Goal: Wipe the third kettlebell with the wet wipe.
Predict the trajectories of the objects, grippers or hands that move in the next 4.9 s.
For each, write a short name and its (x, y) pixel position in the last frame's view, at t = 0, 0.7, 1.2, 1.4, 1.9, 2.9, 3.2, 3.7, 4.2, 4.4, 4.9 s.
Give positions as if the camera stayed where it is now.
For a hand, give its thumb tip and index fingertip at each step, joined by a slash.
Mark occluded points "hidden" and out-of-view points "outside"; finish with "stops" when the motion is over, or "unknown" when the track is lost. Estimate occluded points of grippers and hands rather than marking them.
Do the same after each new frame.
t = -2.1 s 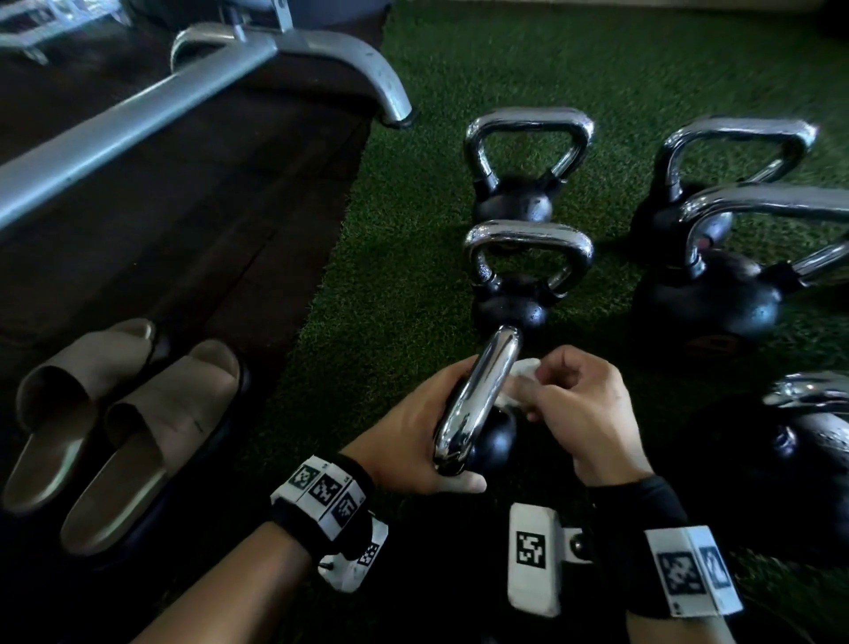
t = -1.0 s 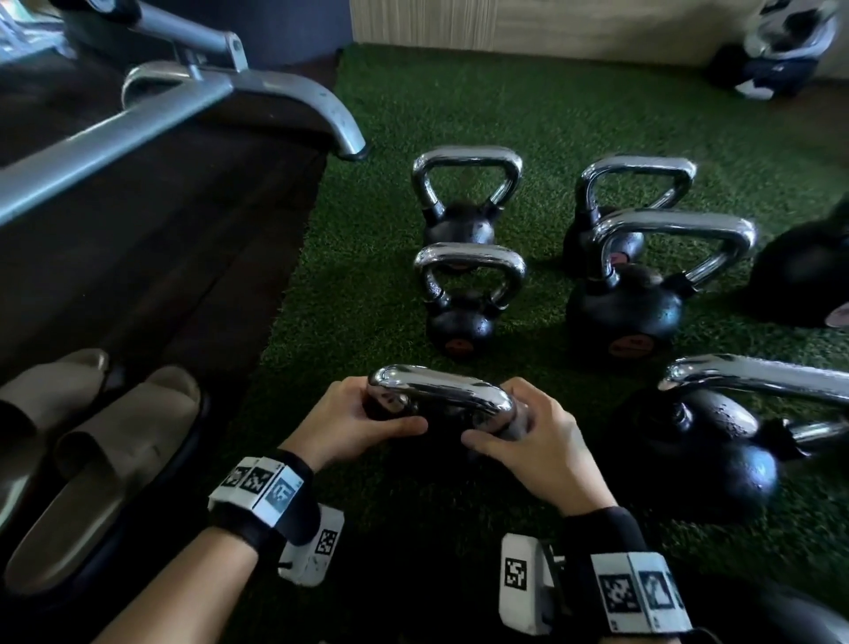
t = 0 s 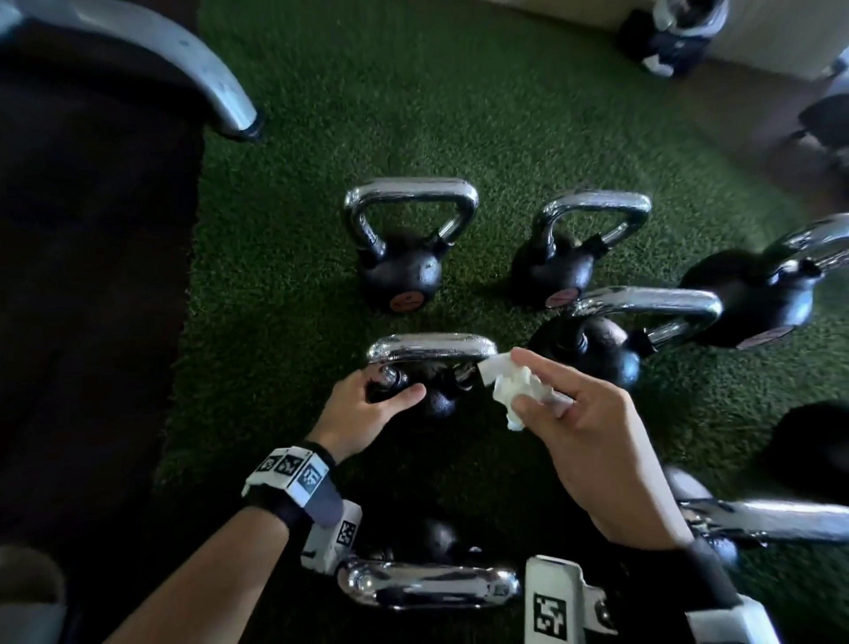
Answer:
white wet wipe: (515, 386) (436, 340) (502, 351) (501, 362) (477, 392) (429, 316) (429, 338) (403, 341) (371, 348) (362, 357) (364, 377)
black kettlebell with chrome handle: (430, 376) (414, 380) (428, 379) (428, 379) (425, 379) (445, 385) (439, 378) (429, 379) stops
left hand: (420, 393)/(409, 387) (422, 382)/(417, 369) (420, 382)/(417, 365) (420, 383)/(415, 363) (421, 387)/(401, 366) (422, 322)/(427, 293) (427, 337)/(441, 324) (394, 352)/(402, 322) (357, 366)/(361, 339) (355, 372)/(359, 350) (383, 382)/(380, 377)
right hand: (515, 399)/(515, 346) (432, 341)/(436, 329) (499, 343)/(513, 370) (500, 349)/(495, 378) (471, 386)/(470, 367) (481, 348)/(493, 287) (452, 399)/(463, 365) (442, 393)/(454, 382) (444, 392)/(455, 382) (442, 389)/(454, 378) (446, 404)/(459, 389)

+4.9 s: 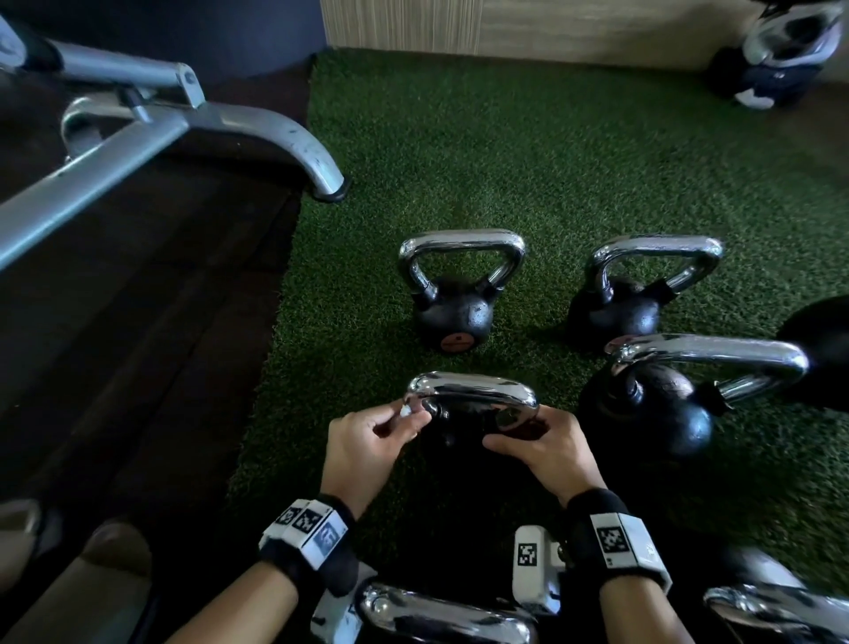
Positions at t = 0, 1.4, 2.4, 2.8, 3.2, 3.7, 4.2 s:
white wet wipe: (406, 410) (465, 345) (440, 459) (435, 385) (462, 371) (469, 354) (474, 342)
left hand: (423, 416)/(421, 411) (455, 356)/(455, 342) (443, 461)/(445, 449) (427, 386)/(424, 383) (432, 364)/(448, 367) (490, 466)/(436, 376) (475, 457)/(446, 384)
right hand: (486, 444)/(501, 431) (457, 430)/(469, 406) (460, 433)/(466, 410) (463, 399)/(465, 358) (461, 382)/(468, 356) (471, 379)/(479, 366) (475, 357)/(475, 344)

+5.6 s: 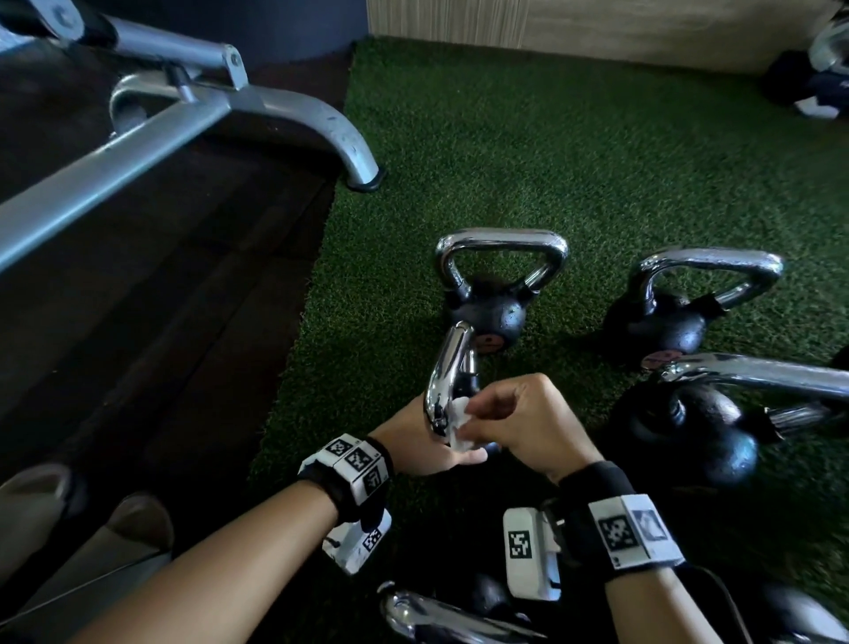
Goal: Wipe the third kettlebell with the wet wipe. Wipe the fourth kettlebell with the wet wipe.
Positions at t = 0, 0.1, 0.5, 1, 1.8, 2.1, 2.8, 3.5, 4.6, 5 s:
white wet wipe: (459, 421) (456, 425) (453, 429) (443, 398) (509, 369) (477, 377) (511, 359) (566, 400) (593, 238) (556, 224)
black kettlebell with chrome handle: (456, 393) (454, 391) (457, 404) (467, 414) (479, 417) (485, 420) (485, 422) (494, 415) stops
left hand: (486, 453)/(483, 431) (484, 453)/(483, 434) (470, 463)/(467, 441) (479, 472)/(487, 434) (480, 481)/(479, 392) (484, 479)/(484, 393) (492, 481)/(481, 396) (460, 431)/(444, 422) (409, 314)/(419, 298) (460, 317)/(425, 302)
right hand: (458, 436)/(467, 420) (459, 439)/(460, 419) (456, 431)/(443, 421) (466, 413)/(463, 402) (495, 382)/(504, 382) (504, 394)/(505, 386) (516, 369)/(488, 362) (532, 412)/(534, 374) (586, 257)/(565, 240) (541, 234)/(545, 215)

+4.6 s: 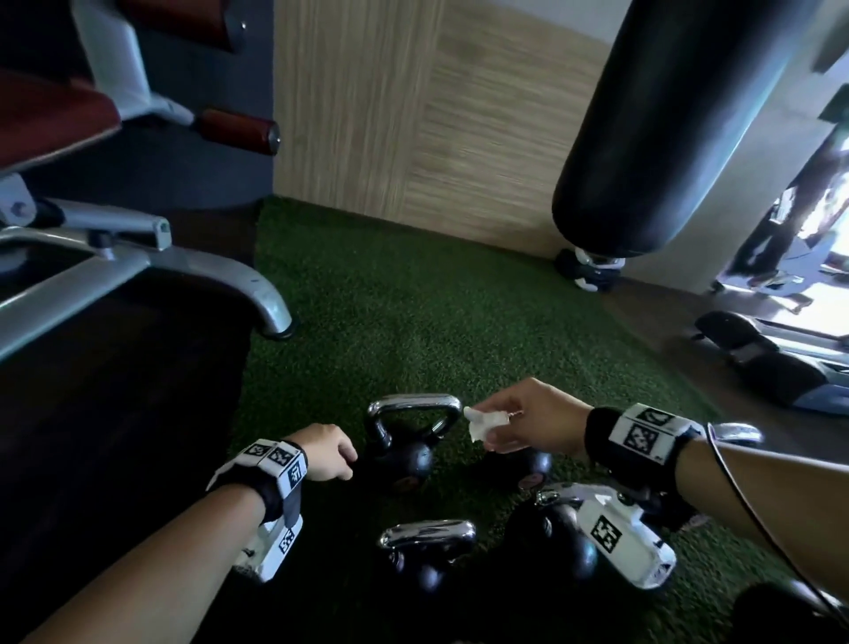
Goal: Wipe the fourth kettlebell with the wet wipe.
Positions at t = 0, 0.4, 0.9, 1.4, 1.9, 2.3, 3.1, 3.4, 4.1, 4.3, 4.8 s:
white wet wipe: (486, 422) (456, 397) (438, 388) (422, 394) (448, 400) (462, 411) (456, 450) (434, 433) (425, 397) (420, 387) (410, 389)
black kettlebell with chrome handle: (407, 442) (407, 442) (407, 440) (406, 437) (412, 435) (414, 435) (418, 431) (431, 418) (431, 418) (431, 418) (419, 432)
left hand: (351, 472)/(355, 455) (385, 465)/(349, 451) (399, 428)/(374, 447) (405, 430)/(390, 429) (406, 429)/(386, 431) (403, 429)/(387, 425) (402, 436)/(370, 459) (402, 417)/(408, 441) (420, 392)/(426, 392) (412, 389)/(414, 379) (403, 387)/(399, 401)
right hand: (483, 435)/(469, 422) (447, 404)/(448, 389) (434, 395)/(432, 377) (421, 395)/(416, 386) (442, 403)/(443, 392) (455, 416)/(461, 403) (459, 455)/(465, 452) (437, 441)/(433, 426) (425, 412)/(433, 382) (465, 407)/(464, 385) (423, 446)/(428, 436)

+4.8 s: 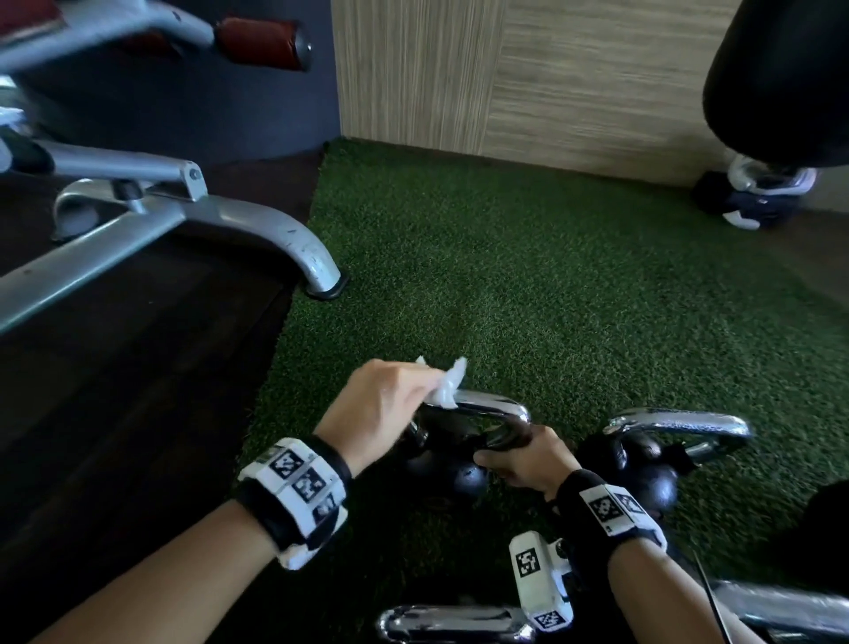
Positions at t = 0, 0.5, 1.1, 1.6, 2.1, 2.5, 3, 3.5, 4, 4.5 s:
white wet wipe: (446, 382) (392, 385) (387, 419) (414, 375) (422, 388) (431, 369) (442, 376) (451, 443) (449, 486) (418, 421)
black kettlebell with chrome handle: (456, 447) (455, 446) (458, 439) (444, 435) (438, 432) (441, 429) (445, 432) (451, 424) (446, 427) (442, 439)
left hand: (433, 381)/(429, 400) (380, 400)/(390, 387) (400, 435)/(391, 465) (426, 387)/(408, 413) (423, 403)/(426, 402) (433, 376)/(439, 392) (447, 386)/(449, 397) (451, 458)/(449, 449) (443, 491)/(450, 489) (409, 428)/(411, 419)
right hand: (470, 459)/(482, 439) (471, 464)/(490, 449) (474, 467)/(490, 453) (501, 485)/(486, 490) (448, 458)/(447, 427) (442, 463)/(446, 425) (448, 463)/(448, 432) (448, 457)/(451, 429) (452, 461)/(452, 438) (477, 406)/(467, 394)

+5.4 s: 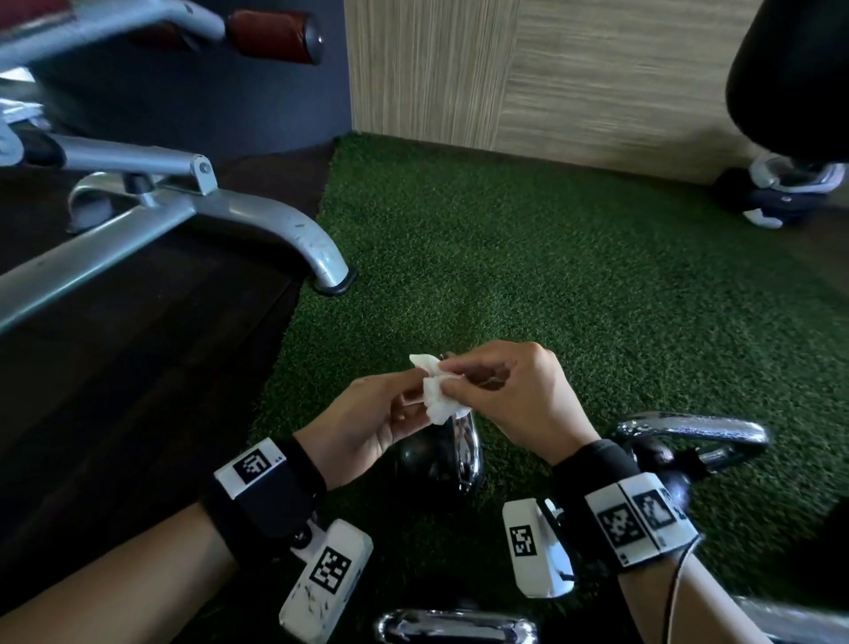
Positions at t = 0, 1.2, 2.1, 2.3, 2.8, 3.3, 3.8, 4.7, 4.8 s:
white wet wipe: (439, 390) hidden (472, 358) (464, 366) (442, 372) (442, 428) (421, 403) (460, 386) (465, 385)
black kettlebell with chrome handle: (446, 445) (448, 436) (447, 430) (445, 425) (439, 418) (436, 417) (442, 416) (448, 416) (450, 416)
left hand: (429, 377)/(449, 382) (443, 488)/(447, 399) (442, 485)/(439, 393) (440, 477)/(441, 396) (443, 459)/(445, 419) (442, 468)/(454, 405) (442, 467)/(446, 435) (448, 459)/(456, 402) (449, 460)/(457, 402)
right hand: (448, 384)/(446, 366) (459, 399)/(463, 394) (468, 372)/(465, 359) (478, 375)/(464, 359) (453, 374)/(444, 363) (439, 423)/(440, 415) (445, 417)/(434, 425) (453, 395)/(455, 382) (454, 392)/(464, 375)

